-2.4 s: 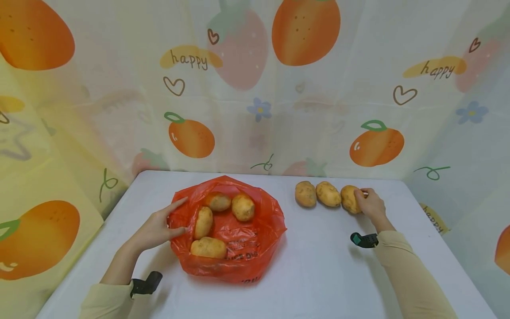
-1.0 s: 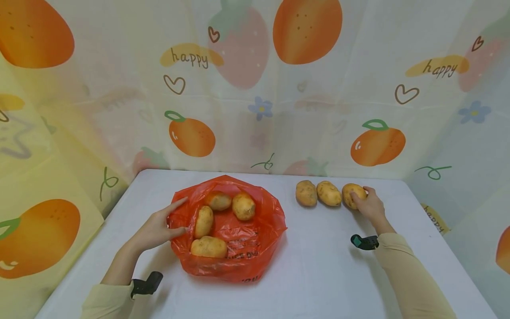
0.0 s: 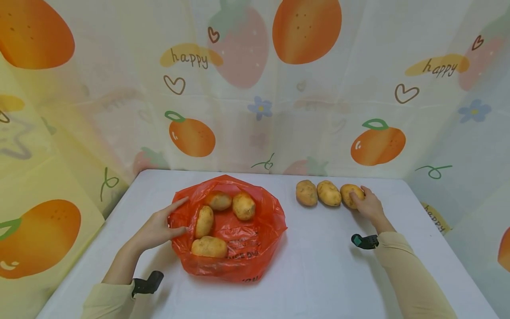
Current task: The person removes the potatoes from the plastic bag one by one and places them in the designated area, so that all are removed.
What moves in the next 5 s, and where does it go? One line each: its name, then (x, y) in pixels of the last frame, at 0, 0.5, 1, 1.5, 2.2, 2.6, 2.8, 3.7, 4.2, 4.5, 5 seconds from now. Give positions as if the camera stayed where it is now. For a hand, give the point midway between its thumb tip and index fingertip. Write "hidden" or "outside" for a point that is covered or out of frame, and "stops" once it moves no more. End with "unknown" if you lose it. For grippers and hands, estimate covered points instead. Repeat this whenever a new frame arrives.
right hand: (352, 189) (350, 191) (348, 191) (349, 190) (349, 183) (336, 180) (328, 180) (281, 185) (253, 197) (238, 206) (219, 222)

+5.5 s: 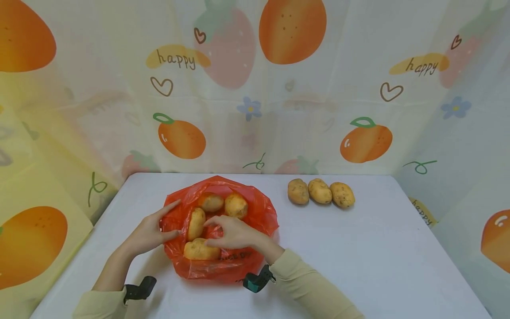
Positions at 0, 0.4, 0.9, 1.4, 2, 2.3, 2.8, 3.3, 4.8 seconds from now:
oblong yellow potato: (202, 250) (202, 250) (201, 249) (201, 249) (203, 247) (206, 245) (212, 237) (222, 222) (278, 201)
right hand: (201, 234) (197, 242) (196, 246) (196, 247) (198, 245) (201, 242) (206, 232) (216, 219) (272, 200)

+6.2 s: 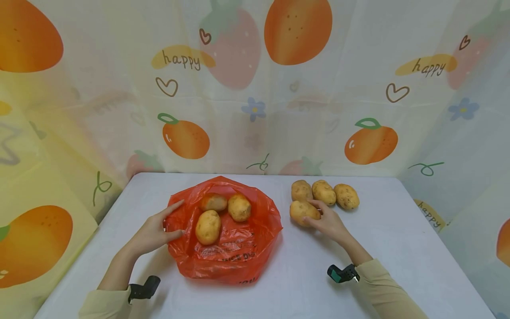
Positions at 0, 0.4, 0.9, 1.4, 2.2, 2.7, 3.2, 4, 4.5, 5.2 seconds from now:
right hand: (300, 209) (301, 209) (302, 209) (301, 209) (304, 206) (300, 200) (287, 195) (257, 191) (240, 193) (231, 190)

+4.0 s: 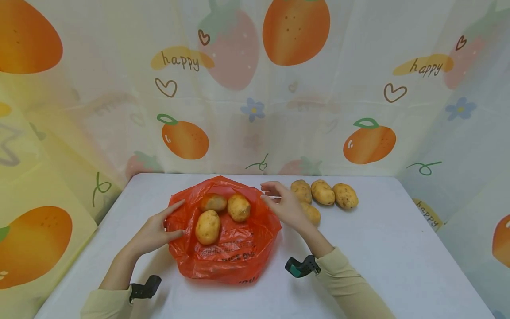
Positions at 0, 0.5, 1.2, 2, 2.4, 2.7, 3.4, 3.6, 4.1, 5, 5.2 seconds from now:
right hand: (257, 191) (239, 193) (230, 190) (236, 193) (237, 197) (236, 201) (235, 202) (235, 202) (233, 201) (234, 197) (236, 196)

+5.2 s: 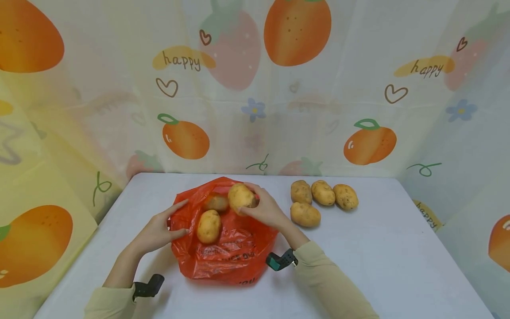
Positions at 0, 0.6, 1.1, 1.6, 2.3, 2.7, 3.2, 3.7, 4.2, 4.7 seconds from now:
plump yellow potato: (242, 199) (254, 202) (270, 204) (289, 209) (319, 215) (332, 217) stops
right hand: (237, 196) (250, 199) (266, 203) (285, 208) (316, 213) (329, 213) stops

